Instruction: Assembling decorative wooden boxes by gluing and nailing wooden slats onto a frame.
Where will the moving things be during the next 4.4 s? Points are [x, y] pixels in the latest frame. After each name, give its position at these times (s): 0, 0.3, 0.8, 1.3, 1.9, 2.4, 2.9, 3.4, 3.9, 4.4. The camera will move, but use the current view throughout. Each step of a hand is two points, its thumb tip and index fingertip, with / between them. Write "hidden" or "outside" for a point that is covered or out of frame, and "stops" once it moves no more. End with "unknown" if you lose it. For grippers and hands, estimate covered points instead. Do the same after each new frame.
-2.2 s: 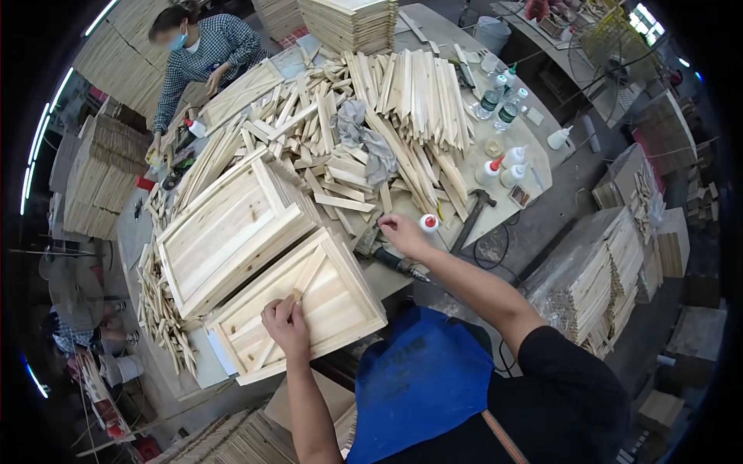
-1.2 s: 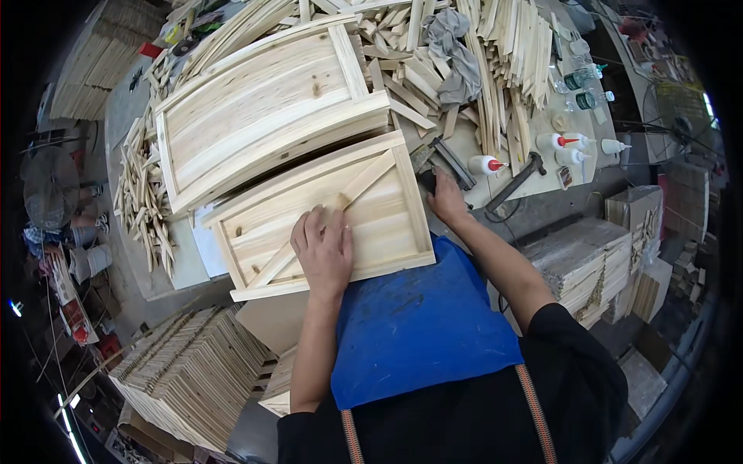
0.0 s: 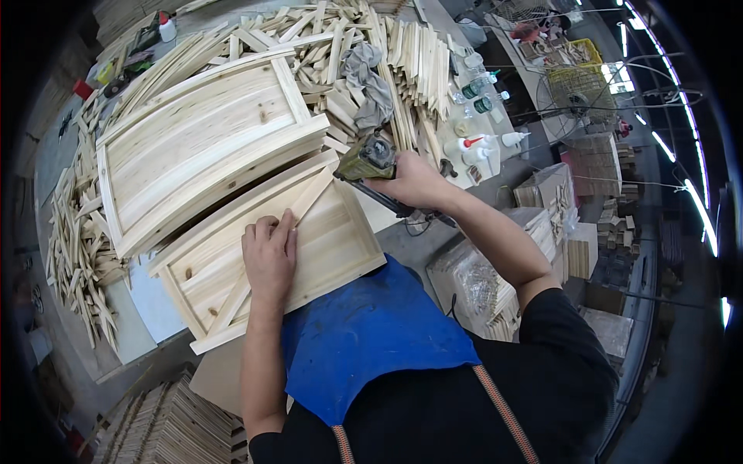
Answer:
pneumatic nail gun: [371, 162] [362, 155] [361, 154] [356, 162] [355, 162] [295, 232] [246, 289] [225, 325] [403, 195] [356, 176]
left hand: [293, 232]/[289, 212] [294, 230]/[290, 212] [295, 230]/[291, 211] [286, 249]/[280, 227] [238, 320]/[224, 305] [237, 326]/[215, 315] [230, 339]/[201, 339] [225, 339]/[199, 338] [195, 348]/[173, 344] [257, 320]/[248, 307]
right hand: [368, 184]/[375, 175] [364, 176]/[369, 168] [365, 176]/[367, 164] [362, 177]/[363, 165] [363, 177]/[363, 164] [321, 241]/[331, 226] [284, 287]/[290, 269] [262, 322]/[265, 303] [402, 216]/[410, 203] [341, 200]/[351, 180]

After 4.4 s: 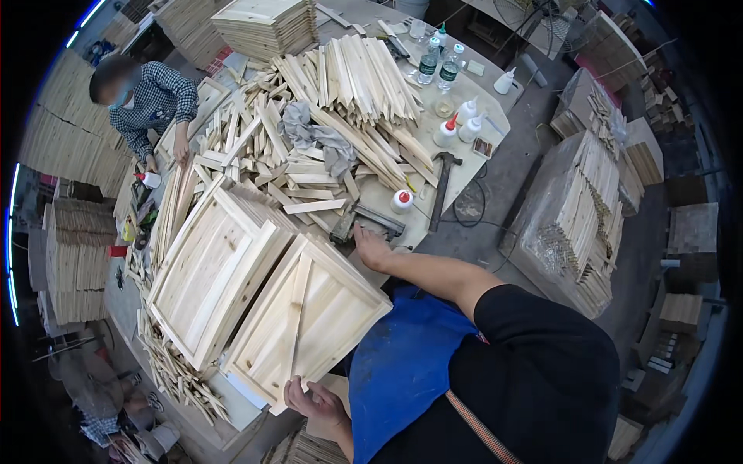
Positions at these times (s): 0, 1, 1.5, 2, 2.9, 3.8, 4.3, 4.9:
white glue bottle with red nozzle: [402, 201] [402, 201] [402, 201] [402, 201] [406, 211] [325, 343] [329, 343] [325, 325]
short angled wooden slat: hidden [348, 209] [326, 306] [333, 304] [330, 323] [302, 316] [305, 314] [311, 315]
left hand: [306, 386]/[294, 379] [329, 354]/[326, 342] [294, 300]/[311, 274] [328, 317]/[319, 297] [350, 324]/[348, 304] [280, 299]/[294, 287] [284, 299]/[287, 280] [287, 300]/[292, 276]
right hand: [361, 246]/[361, 224] [340, 212]/[341, 225] [344, 326]/[358, 338] [415, 213]/[401, 234] [414, 196]/[397, 208] [333, 359]/[327, 312] [334, 352]/[332, 315] [326, 333]/[326, 298]

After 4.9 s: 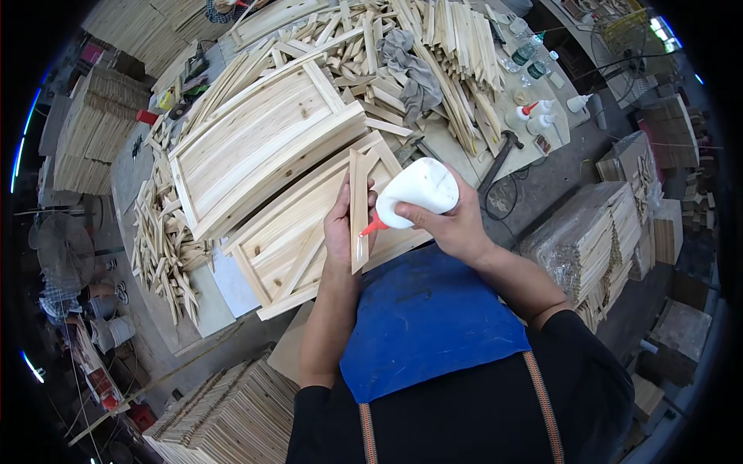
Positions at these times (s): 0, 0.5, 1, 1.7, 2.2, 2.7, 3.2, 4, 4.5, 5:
white glue bottle with red nozzle: [414, 195] [485, 122] [475, 170] stops
short angled wooden slat: [359, 211] [370, 225] [375, 226] [386, 231] [358, 237] [360, 232] [359, 231] [366, 231] stops
grey cloth rag: [410, 75] [410, 75] [410, 75] [410, 75] [410, 75] [410, 75] [410, 75] [410, 75] [412, 75] [388, 200]
left hand: [342, 185]/[355, 166] [360, 201]/[375, 182] [366, 233]/[377, 221] [382, 242]/[395, 227] [389, 236]/[387, 229] [340, 246]/[325, 230] [325, 244]/[314, 228] [320, 247]/[311, 234] [324, 245]/[313, 232] [331, 239]/[319, 227]
right hand: [397, 214]/[407, 181] [468, 122]/[474, 114] [474, 167]/[462, 166] [449, 195]/[443, 201] [399, 238]/[394, 226] [399, 233]/[394, 227] [398, 233]/[394, 228] [415, 122]/[426, 117] [427, 86]/[427, 89] [372, 255]/[370, 250]

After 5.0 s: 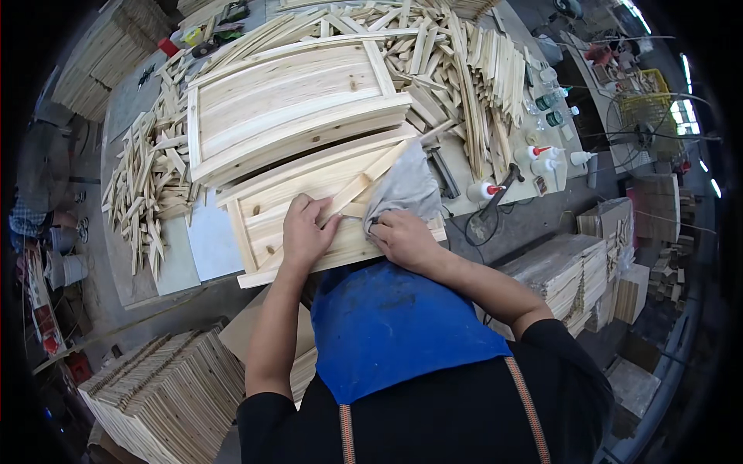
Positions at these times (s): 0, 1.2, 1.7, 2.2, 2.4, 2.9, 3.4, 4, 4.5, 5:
pneumatic nail gun: [443, 172] [443, 172] [443, 172] [443, 172] [443, 172] [423, 166] [481, 190] [458, 222] [380, 201] [409, 184]
grey cloth rag: [404, 194] [400, 188] [409, 188] [432, 70] stops
left hand: [338, 216]/[328, 201] [331, 220]/[333, 196] [342, 222]/[335, 199] [328, 221]/[321, 202] [320, 222]/[314, 203] [313, 222]/[308, 205] [328, 218]/[320, 201] [337, 215]/[326, 199] [338, 216]/[332, 197] [340, 219]/[335, 201]
right hand: [377, 242]/[376, 237] [367, 238]/[362, 228] [422, 207]/[415, 203] [485, 40]/[475, 37] [454, 150]/[453, 143] [403, 193]/[416, 166] [470, 209]/[474, 207] [456, 246]/[466, 242] [388, 227]/[398, 219] [412, 210]/[419, 202]

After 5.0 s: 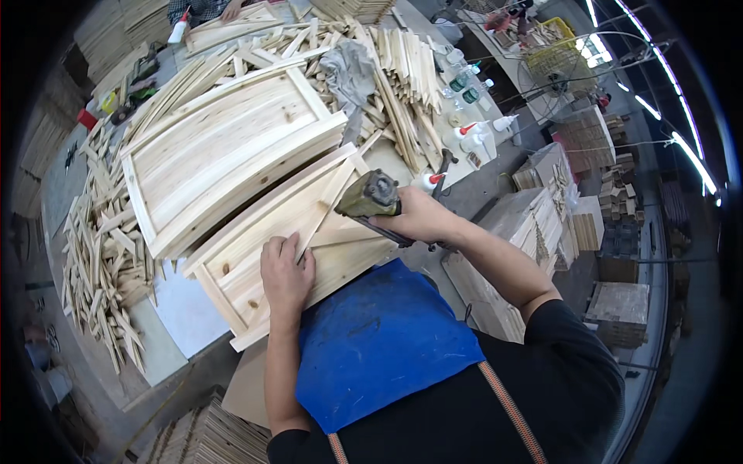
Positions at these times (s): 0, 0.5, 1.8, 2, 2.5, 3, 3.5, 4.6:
pneumatic nail gun: [371, 198] [391, 174] [386, 181] stops
white glue bottle with red nozzle: [426, 182] [426, 182] [426, 182] [426, 182] [423, 186] [433, 183] [413, 181] [406, 193]
short pointed wooden slat: hidden hidden [153, 316] [151, 311] [305, 253] [307, 255] [208, 257] [289, 234]
left hand: [307, 252]/[297, 236] [295, 259]/[282, 241] [148, 313]/[154, 308] [155, 312]/[162, 306] [292, 273]/[293, 251] [292, 270]/[291, 249] [214, 259]/[215, 258] [272, 216]/[291, 209]
right hand: [376, 221]/[379, 212] [385, 191]/[391, 183] [410, 227]/[406, 233] [433, 207]/[414, 212] [421, 184]/[406, 184] [436, 179]/[419, 180] [423, 172]/[401, 179] [381, 221]/[374, 181]

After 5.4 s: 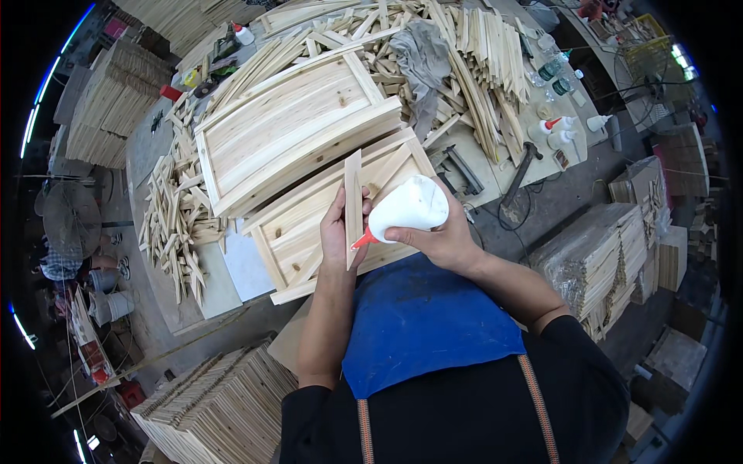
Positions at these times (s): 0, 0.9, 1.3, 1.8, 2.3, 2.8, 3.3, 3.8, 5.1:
white glue bottle with red nozzle: [406, 210] [485, 125] [493, 167] [498, 174] stops
short pointed wooden slat: [353, 209] [368, 226] [275, 227] [292, 224] [302, 225] [314, 220] [308, 218] [308, 220] [302, 221]
left hand: [341, 190]/[362, 186] [352, 206]/[370, 195] [281, 241]/[275, 223] [298, 234]/[303, 216] [304, 237]/[312, 217] [319, 231]/[325, 213] [315, 229]/[322, 212] [314, 231]/[321, 214] [308, 231]/[316, 213]
right hand: [389, 234]/[401, 192] [480, 120]/[478, 118] [499, 161]/[489, 159] [498, 182]/[490, 174] [470, 184]/[460, 188] [446, 191]/[439, 195] [443, 191]/[437, 195] [443, 194]/[437, 199] [434, 197]/[430, 202]

